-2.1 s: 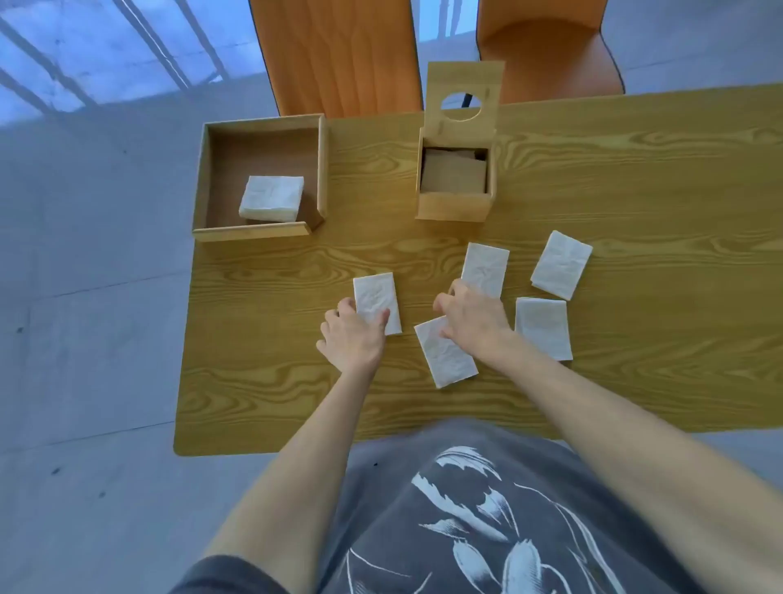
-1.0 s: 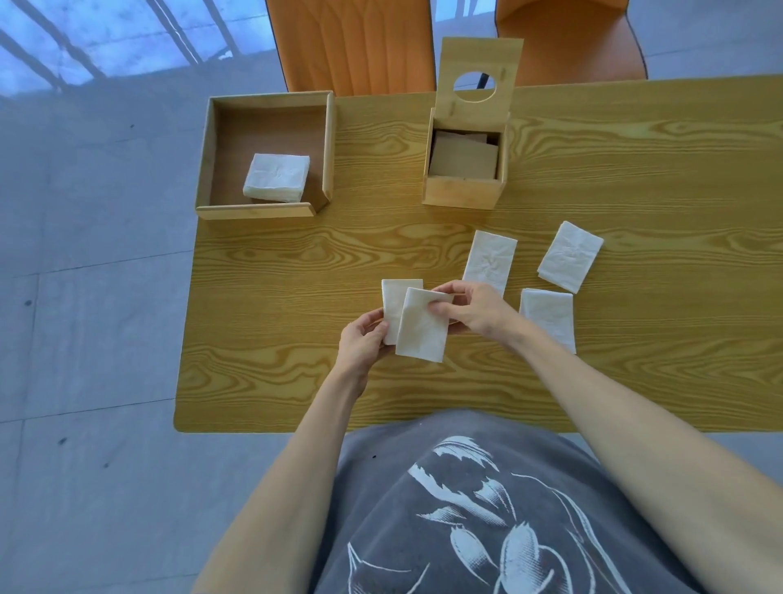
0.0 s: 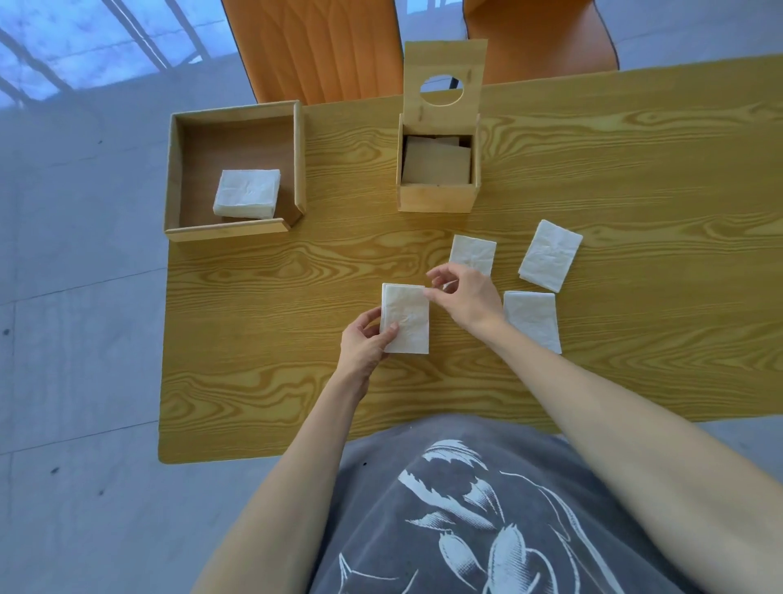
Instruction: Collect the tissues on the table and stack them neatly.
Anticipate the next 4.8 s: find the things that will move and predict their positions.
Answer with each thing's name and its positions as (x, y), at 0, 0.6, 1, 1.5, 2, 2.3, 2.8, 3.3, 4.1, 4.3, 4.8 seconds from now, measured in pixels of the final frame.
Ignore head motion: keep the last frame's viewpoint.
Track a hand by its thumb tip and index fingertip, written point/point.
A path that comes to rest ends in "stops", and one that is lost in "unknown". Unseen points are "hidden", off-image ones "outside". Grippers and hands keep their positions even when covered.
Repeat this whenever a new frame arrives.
white folded tissue: (401, 318) (401, 322) (398, 333) (399, 333) (400, 336) (406, 339) (437, 334) (447, 330) (441, 337) (441, 337) (433, 342)
white folded tissue: (406, 318) (405, 323) (402, 334) (404, 334) hidden hidden hidden hidden hidden hidden hidden
white folded tissue: (471, 260) (465, 271) (467, 288) (457, 296) (405, 336) (415, 339) (440, 334) (451, 332) (445, 338) (444, 338) hidden
white folded tissue: (532, 320) (532, 320) (532, 320) (532, 320) (532, 320) (532, 320) (532, 320) (523, 328) (515, 343) (514, 332) (465, 335)
left hand: (399, 324)/(388, 309) (397, 327)/(385, 314) (392, 338)/(379, 326) (385, 336)/(383, 329) (388, 329)/(387, 331) (403, 342)/(392, 332) (426, 336)/(415, 324) (437, 333)/(427, 321) (432, 340)/(420, 328) (432, 340)/(420, 328) (428, 334)/(422, 328)
right hand: (424, 289)/(429, 277) (471, 264)/(497, 249) (483, 281)/(489, 266) (469, 284)/(465, 287) (411, 322)/(415, 322) (423, 325)/(434, 318) (555, 313)/(566, 310) (535, 312)/(549, 319) (521, 324)/(527, 318) (516, 317)/(523, 309) (467, 318)/(471, 306)

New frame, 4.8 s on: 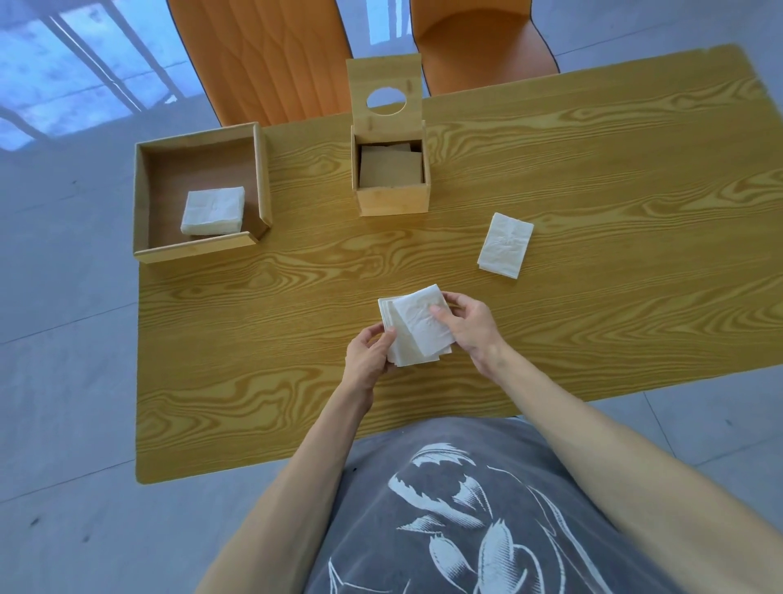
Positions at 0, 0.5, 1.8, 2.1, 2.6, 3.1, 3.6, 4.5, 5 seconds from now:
white folded tissue: (401, 336) (400, 331) (417, 306) (421, 297) (419, 300) (408, 316) (403, 325) (391, 296) (399, 308)
white folded tissue: (425, 321) (410, 323) (423, 301) (428, 289) (426, 291) (411, 315) hidden hidden hidden
white folded tissue: (505, 245) (505, 245) (505, 243) (501, 243) (493, 248) (445, 285) (411, 324) hidden hidden
left hand: (395, 327)/(390, 324) (389, 329)/(388, 327) (407, 304)/(397, 300) (410, 296)/(401, 292) (407, 297)/(400, 294) (397, 316)/(391, 312) (380, 314)/(390, 322) (389, 320)/(381, 298) (390, 330)/(383, 298)
right hand: (431, 309)/(435, 298) (422, 310)/(423, 302) (504, 260)/(521, 260) (505, 250)/(522, 259) (502, 262)/(508, 259) (455, 299)/(458, 295) (425, 330)/(426, 326) (414, 308)/(414, 295) (420, 326)/(423, 288)

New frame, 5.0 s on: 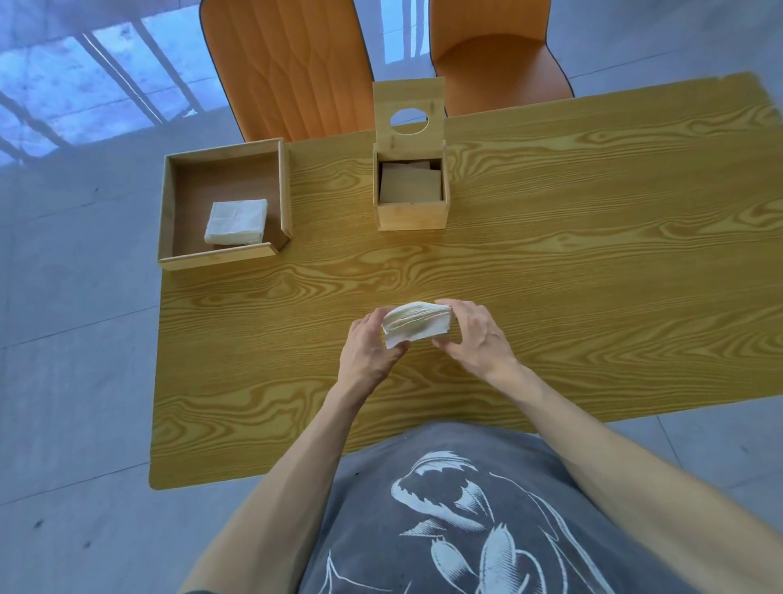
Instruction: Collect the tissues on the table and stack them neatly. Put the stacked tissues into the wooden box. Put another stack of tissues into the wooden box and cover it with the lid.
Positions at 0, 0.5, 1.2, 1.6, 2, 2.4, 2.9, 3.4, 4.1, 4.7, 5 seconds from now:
white folded tissue: (416, 322) (414, 326) (418, 270) (411, 179) (411, 172) (412, 181) stops
left hand: (407, 344)/(400, 312) (397, 342)/(402, 321) (403, 272)/(395, 258) (394, 174)/(381, 162) (387, 146)/(379, 152) (383, 156)/(377, 166) (386, 171)/(367, 165) (376, 169)/(369, 167) (206, 209)/(205, 211) (207, 206)/(194, 203) (220, 221)/(218, 219)
right hand: (437, 341)/(440, 304) (435, 327)/(430, 312) (438, 267)/(440, 253) (432, 170)/(433, 161) (430, 159)/(436, 151) (429, 159)/(432, 157) (431, 167)/(442, 147) (435, 157)/(447, 146) (281, 201)/(280, 205) (251, 229)/(230, 221) (242, 220)/(233, 220)

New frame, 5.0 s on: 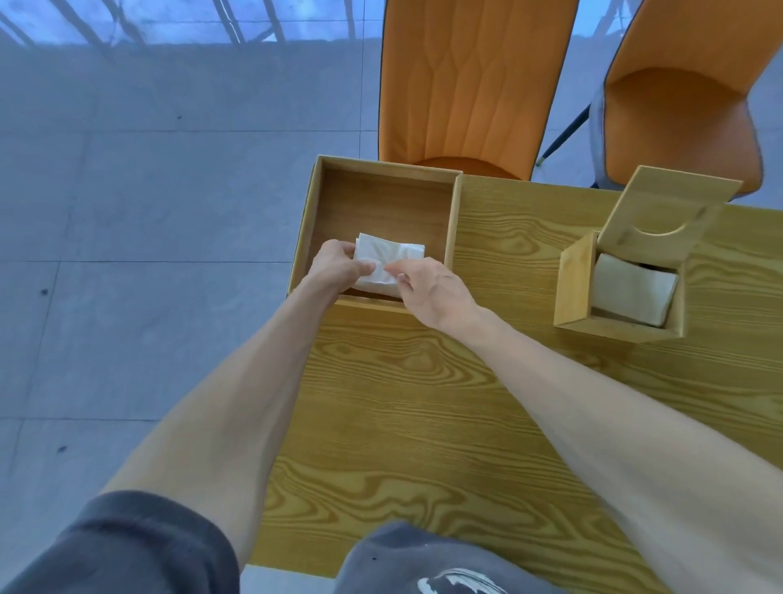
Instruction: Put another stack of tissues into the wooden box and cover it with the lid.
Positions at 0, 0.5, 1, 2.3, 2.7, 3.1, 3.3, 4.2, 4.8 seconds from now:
thick stack of white tissues: (388, 262) (388, 264) (383, 267) (637, 303) (640, 288) (621, 284) (624, 284) (616, 290) (616, 290)
wooden box lid with oval hole: (666, 217) (666, 217) (666, 217) (666, 217) (666, 217) (666, 217) (666, 217) (664, 240) (680, 243)
left hand: (375, 264)/(366, 253) (373, 268)/(371, 254) (368, 279)/(376, 255) (627, 287)/(611, 275) (632, 259)/(617, 254) (614, 259)/(595, 239) (629, 252)/(610, 222) (617, 253)/(614, 232) (664, 209)/(616, 234)
right hand: (406, 275)/(389, 265) (406, 270)/(401, 236) (408, 277)/(403, 250) (695, 305)/(687, 303) (708, 277)/(704, 275) (679, 269)/(705, 252) (679, 264)/(705, 231) (689, 267)/(696, 250) (750, 235)/(697, 254)

